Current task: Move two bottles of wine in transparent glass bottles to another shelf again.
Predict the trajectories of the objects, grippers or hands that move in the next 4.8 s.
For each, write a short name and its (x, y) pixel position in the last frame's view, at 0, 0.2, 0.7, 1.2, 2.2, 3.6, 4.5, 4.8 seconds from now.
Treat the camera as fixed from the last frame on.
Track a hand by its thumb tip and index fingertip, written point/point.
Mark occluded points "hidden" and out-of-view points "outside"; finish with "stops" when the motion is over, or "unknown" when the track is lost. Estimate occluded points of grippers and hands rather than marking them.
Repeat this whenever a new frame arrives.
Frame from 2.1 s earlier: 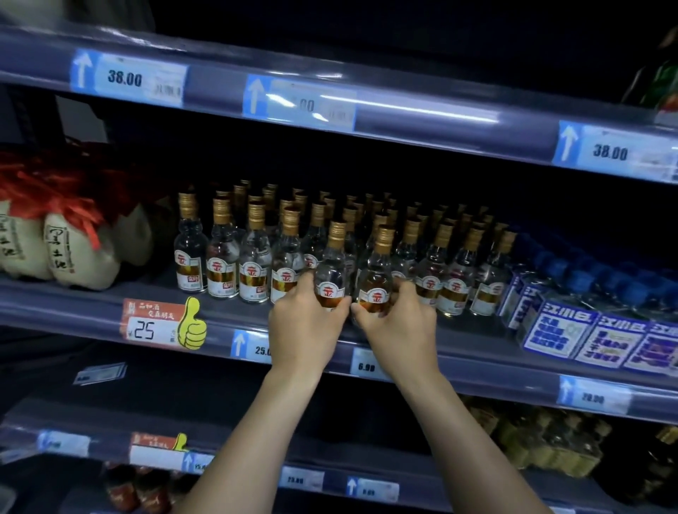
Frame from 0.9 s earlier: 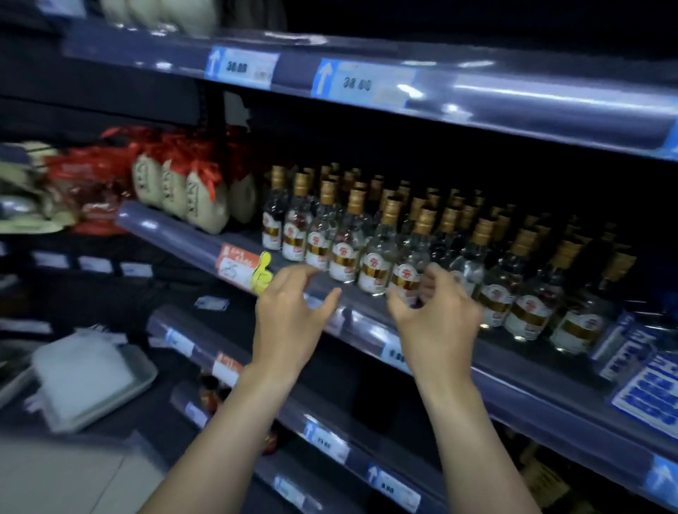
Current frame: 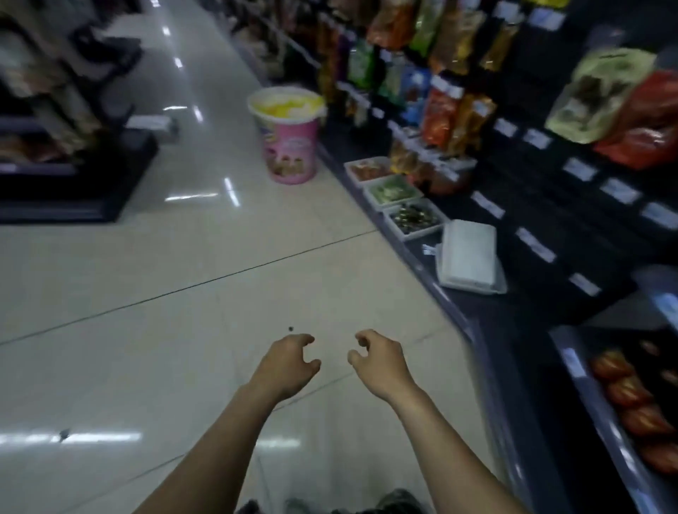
left hand: (319, 360)/(311, 336) (235, 346)/(226, 330) (60, 269)/(47, 265) outside outside outside outside outside
right hand: (349, 354)/(355, 340) (259, 333)/(266, 319) (92, 259)/(97, 254) outside outside outside outside outside

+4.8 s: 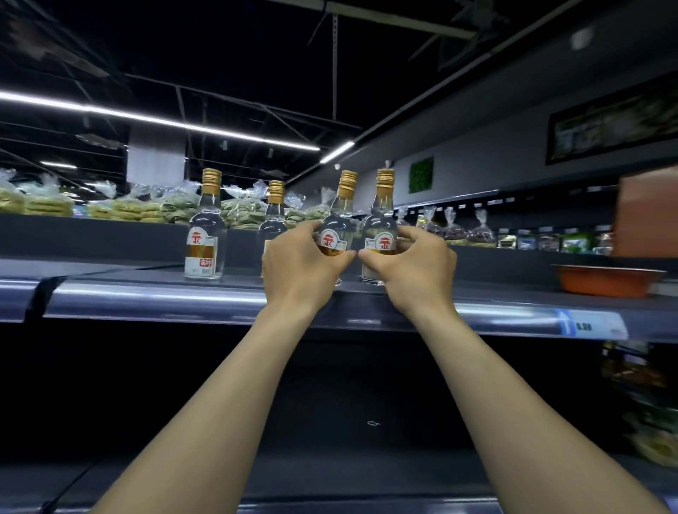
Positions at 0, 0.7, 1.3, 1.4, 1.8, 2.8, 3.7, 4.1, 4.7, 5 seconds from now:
small clear wine bottle with gold cap: (338, 230) outside hidden hidden hidden hidden hidden hidden hidden hidden
small clear wine bottle with gold cap: (380, 230) outside hidden hidden hidden hidden hidden hidden hidden hidden
left hand: (357, 245)/(324, 224) outside unknown
right hand: (358, 248)/(378, 242) outside unknown

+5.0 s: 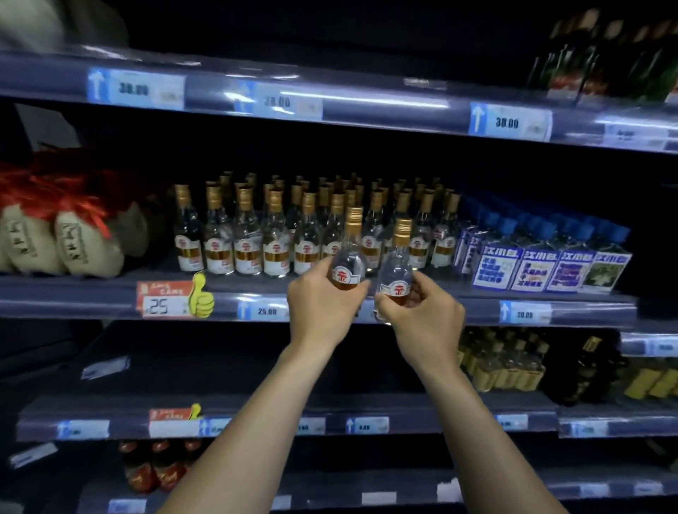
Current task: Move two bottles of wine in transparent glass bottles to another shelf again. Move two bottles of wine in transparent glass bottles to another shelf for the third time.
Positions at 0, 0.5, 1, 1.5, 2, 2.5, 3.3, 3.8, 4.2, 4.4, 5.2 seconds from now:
small clear wine bottle with gold cap: (347, 263) (376, 244) (374, 247) (370, 241) (364, 241) (364, 241) hidden hidden hidden hidden hidden
small clear wine bottle with gold cap: (396, 276) (414, 248) (409, 250) (395, 242) (394, 242) (394, 242) hidden hidden hidden hidden hidden
left hand: (370, 281)/(356, 265) (393, 258)/(373, 249) (383, 266)/(359, 258) (381, 263)/(357, 267) (374, 263)/(344, 253) outside unknown
right hand: (378, 295)/(391, 286) (397, 264)/(408, 252) (396, 273)/(409, 261) (382, 264)/(403, 257) (387, 266)/(407, 255) outside unknown

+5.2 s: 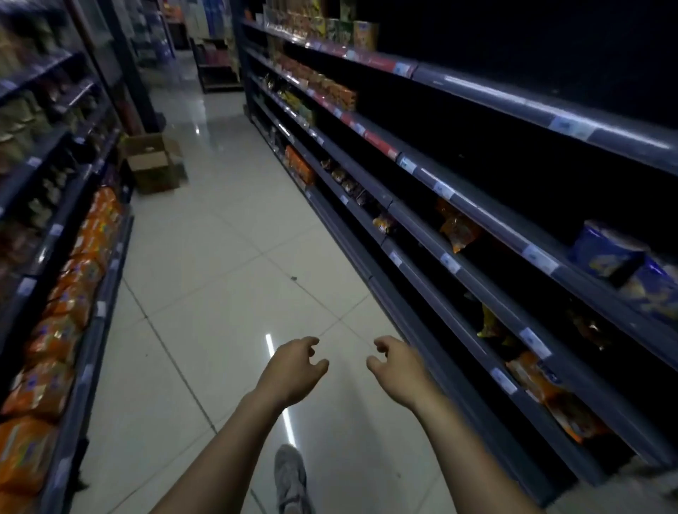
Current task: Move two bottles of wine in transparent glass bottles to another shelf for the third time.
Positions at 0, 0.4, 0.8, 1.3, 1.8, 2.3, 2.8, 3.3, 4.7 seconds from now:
left hand: (326, 359)/(315, 339) (347, 191)/(343, 181) (410, 81)/(409, 68) outside outside outside outside outside unknown
right hand: (369, 358)/(375, 342) (383, 189)/(391, 187) (435, 74)/(445, 71) outside outside outside outside outside unknown

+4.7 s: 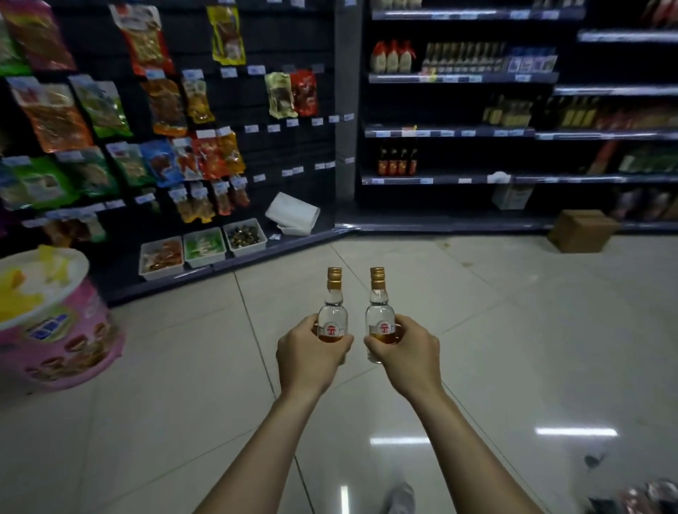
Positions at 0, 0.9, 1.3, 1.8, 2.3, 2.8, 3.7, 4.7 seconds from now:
small clear wine bottle with gold cap: (333, 317) (406, 164) (428, 140) (454, 108) (466, 76) (490, 57) stops
small clear wine bottle with gold cap: (379, 318) (429, 172) (447, 150) (467, 115) (476, 80) (498, 61) stops
left hand: (352, 335)/(338, 334) (416, 172)/(410, 172) (435, 147)/(431, 145) (461, 114)/(457, 110) (472, 79)/(467, 78) (496, 59)/(490, 59) (498, 65)/(488, 64) (493, 68)/(487, 66)
right hand: (364, 340)/(375, 335) (424, 179)/(429, 175) (442, 154)/(446, 152) (463, 120)/(466, 116) (471, 86)/(475, 82) (493, 66)/(498, 62) stops

